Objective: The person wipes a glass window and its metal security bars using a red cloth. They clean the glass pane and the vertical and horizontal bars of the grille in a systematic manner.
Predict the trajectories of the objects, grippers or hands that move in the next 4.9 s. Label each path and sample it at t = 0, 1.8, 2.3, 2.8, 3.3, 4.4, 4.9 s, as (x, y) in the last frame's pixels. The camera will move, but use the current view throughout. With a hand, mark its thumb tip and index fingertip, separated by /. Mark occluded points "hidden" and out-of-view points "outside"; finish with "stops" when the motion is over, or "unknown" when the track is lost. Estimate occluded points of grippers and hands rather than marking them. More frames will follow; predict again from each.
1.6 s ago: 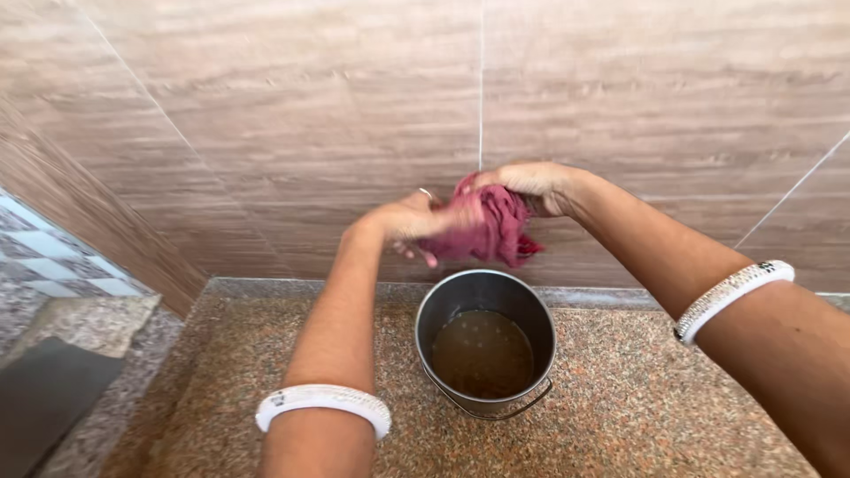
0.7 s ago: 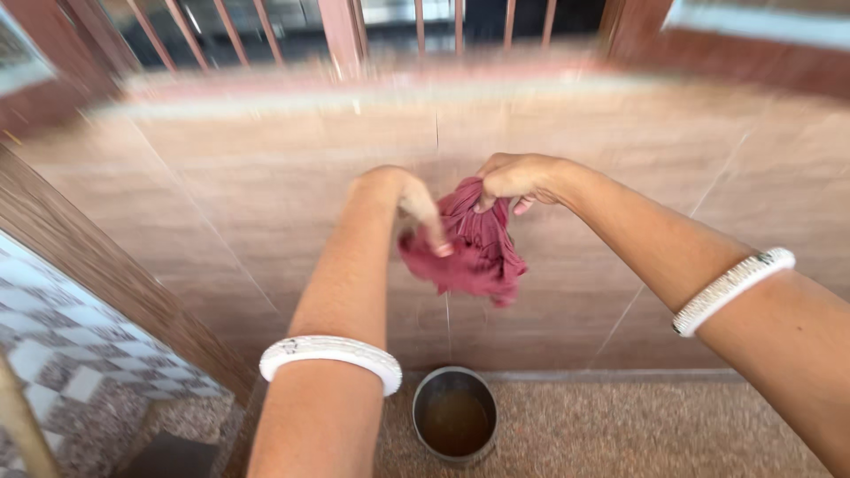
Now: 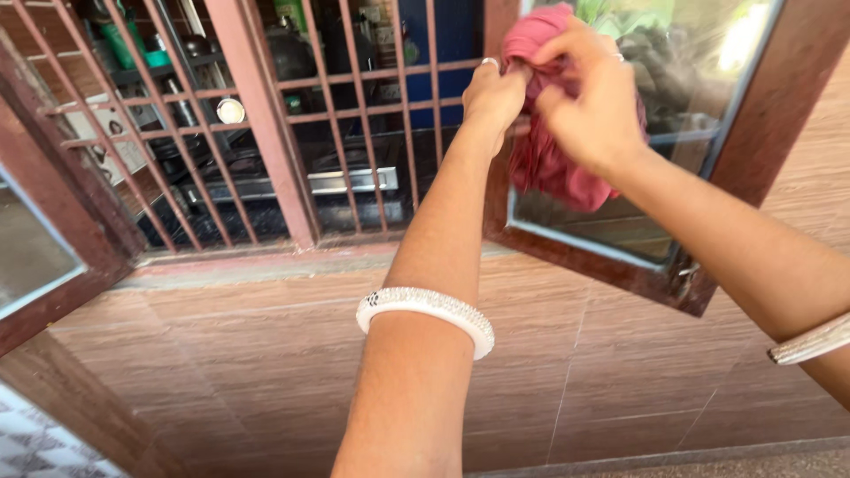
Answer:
red cloth: (555, 133) outside outside (536, 14) outside outside outside
wood-framed glass window shutter: (651, 133) (561, 7) outside outside outside outside outside
left hand: (526, 68)/(513, 74) outside outside outside outside outside outside
right hand: (555, 93)/(549, 51) outside outside outside outside outside outside

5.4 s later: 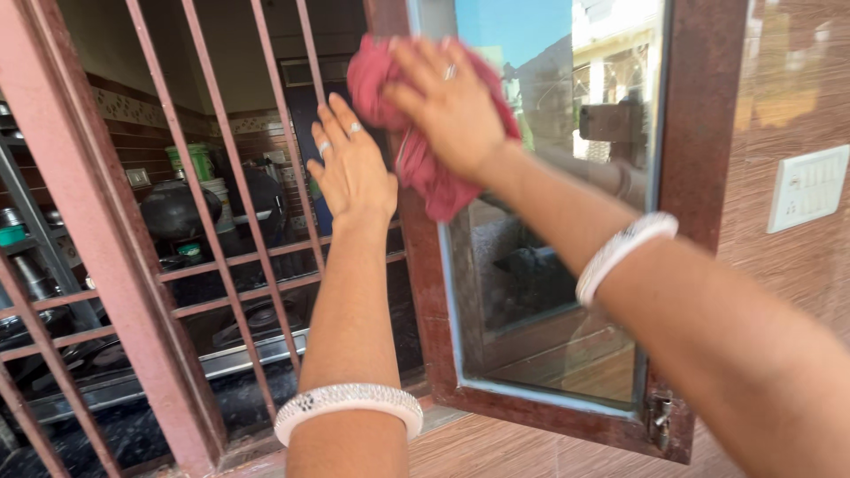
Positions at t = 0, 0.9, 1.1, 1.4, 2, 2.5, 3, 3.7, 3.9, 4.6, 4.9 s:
red cloth: (428, 133) (431, 184) (432, 233) (447, 290) (481, 190) (446, 83) (452, 121) (555, 39) (585, 15) (539, 114) (512, 162)
wood-framed glass window shutter: (547, 199) (540, 224) (536, 224) (538, 216) (547, 228) (525, 192) (520, 187) (571, 178) (570, 193) (570, 225) (587, 215)
left hand: (388, 179)/(333, 99) (387, 238)/(337, 169) (393, 264)/(349, 207) (387, 303)/(362, 270) (402, 177)/(377, 108) (384, 121)/(351, 16) (402, 136)/(361, 56) (510, 19)/outside (517, 50)/outside (443, 158)/(449, 48) (459, 210)/(451, 92)
right hand: (413, 116)/(393, 97) (414, 166)/(397, 152) (403, 223)/(391, 210) (415, 284)/(401, 269) (451, 208)/(445, 142) (429, 53)/(416, 29) (419, 142)/(401, 82) unknown

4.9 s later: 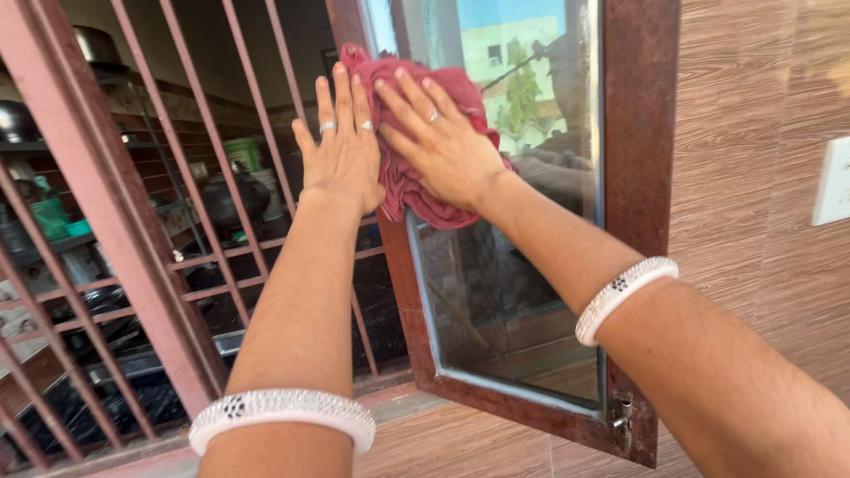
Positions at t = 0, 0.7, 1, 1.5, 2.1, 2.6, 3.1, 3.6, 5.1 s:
red cloth: (422, 143) (601, 102) (612, 203) (593, 203) (479, 266) (449, 268) (535, 264) (590, 295) (604, 303)
wood-framed glass window shutter: (502, 193) (558, 190) (563, 207) (562, 242) (530, 262) (554, 275) (539, 282) (565, 295) (571, 288)
left hand: (377, 192)/(353, 80) (572, 156)/(530, 40) (573, 245)/(542, 148) (549, 241)/(511, 153) (443, 303)/(404, 230) (421, 309)/(379, 248) (495, 282)/(448, 216) (548, 319)/(511, 246) (590, 313)/(524, 232)
right hand: (416, 167)/(387, 123) (585, 104)/(559, 68) (607, 219)/(580, 185) (585, 222)/(556, 174) (476, 287)/(446, 252) (443, 293)/(412, 264) (533, 259)/(504, 241) (590, 296)/(559, 266) (605, 288)/(563, 262)

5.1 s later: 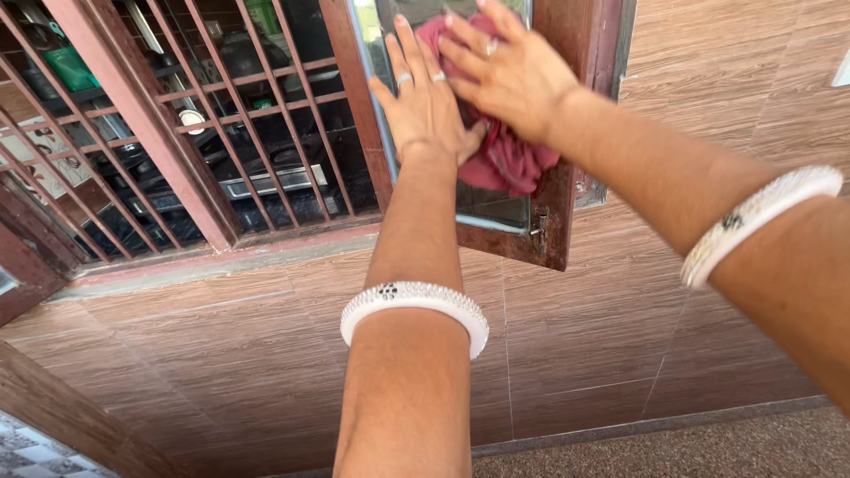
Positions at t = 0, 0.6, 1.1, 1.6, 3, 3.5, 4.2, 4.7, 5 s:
red cloth: (491, 117) (511, 164) (534, 152) (498, 63) (607, 41) (636, 93) (663, 142) (642, 221) (668, 182)
wood-framed glass window shutter: (462, 100) (470, 103) (483, 101) (479, 87) (559, 73) (584, 82) (610, 102) (588, 105) (600, 107)
left hand: (482, 128)/(418, 35) (506, 154)/(423, 105) (503, 48)/(511, 61) outside outside (700, 61)/(584, 52) (709, 117)/(614, 104) (652, 191)/(584, 178) (704, 105)/(600, 98)
right hand: (495, 101)/(455, 70) (506, 122)/(474, 94) (534, 92)/(537, 31) (587, 46)/outside outside (685, 44)/(657, 67) (687, 110)/(672, 111) (668, 180)/(678, 149) (690, 32)/(669, 37)

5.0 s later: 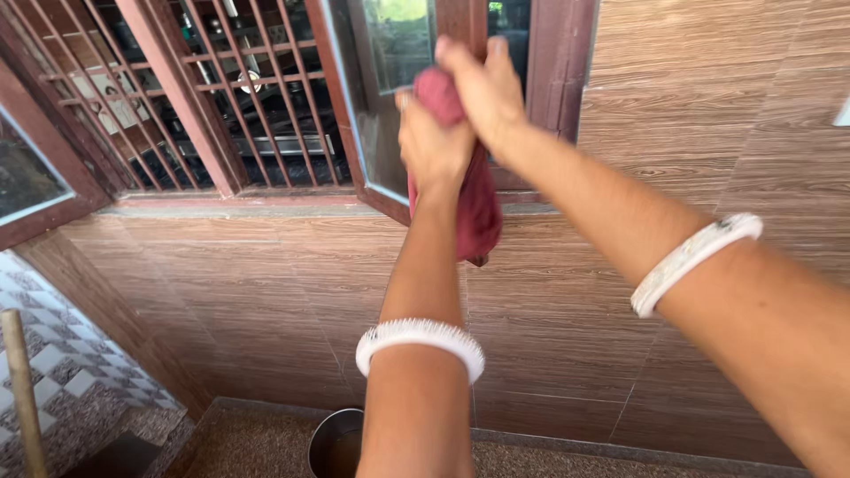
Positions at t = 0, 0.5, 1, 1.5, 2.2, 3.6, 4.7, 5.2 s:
red cloth: (461, 166) (480, 164) (481, 183) (456, 120) (481, 258) (359, 155) (346, 90) (335, 116)
wood-framed glass window shutter: (401, 100) (419, 112) (419, 74) (402, 56) (402, 94) (409, 96) (374, 105) (409, 109)
left hand: (478, 108)/(410, 93) (506, 106)/(458, 75) (512, 75)/(459, 51) (491, 27)/(464, 1) (470, 173)/(457, 142) (357, 161)/(330, 128) (363, 93)/(315, 45) (349, 96)/(295, 70)
right hand: (449, 50)/(474, 53) (504, 72)/(509, 97) (470, 14)/outside (485, 20)/outside (486, 224)/(500, 229) (367, 183)/(355, 146) (364, 90)/(342, 42) (333, 94)/(318, 62)

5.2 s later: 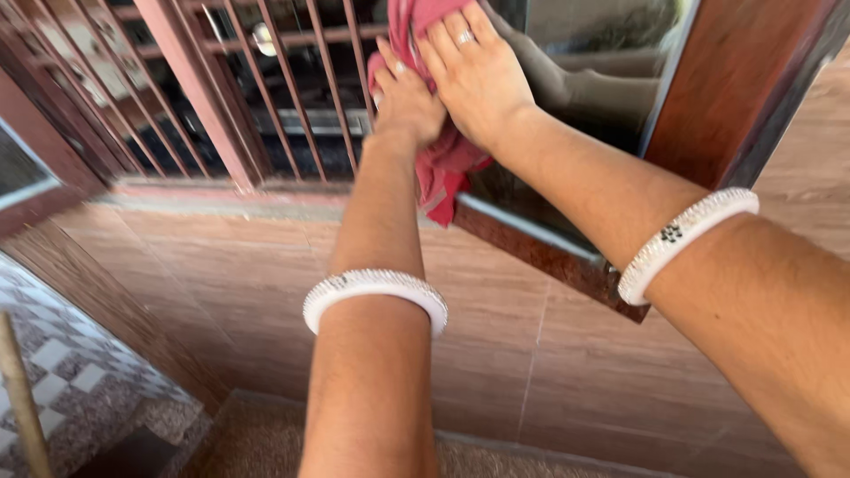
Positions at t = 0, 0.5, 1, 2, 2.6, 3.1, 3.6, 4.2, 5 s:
red cloth: (436, 113) (424, 140) (510, 168) (442, 161) (475, 203) (473, 210) (441, 192) (513, 246) (497, 226)
wood-framed glass window shutter: (558, 106) (543, 111) (514, 101) (553, 120) (492, 129) (509, 132) (555, 140) (518, 143) (499, 123)
left hand: (457, 82)/(376, 38) (438, 150)/(398, 154) (514, 169)/(488, 183) (441, 156)/(406, 158) (484, 209)/(466, 217) (498, 217)/(438, 203) (457, 195)/(417, 175) (522, 227)/(493, 208) (463, 180)/(439, 184)
right hand: (444, 80)/(426, 28) (444, 158)/(426, 123) (548, 191)/(522, 141) (454, 173)/(436, 136) (518, 225)/(499, 194) (506, 235)/(490, 201) (464, 210)/(460, 195) (545, 248)/(536, 232) (512, 194)/(509, 186)

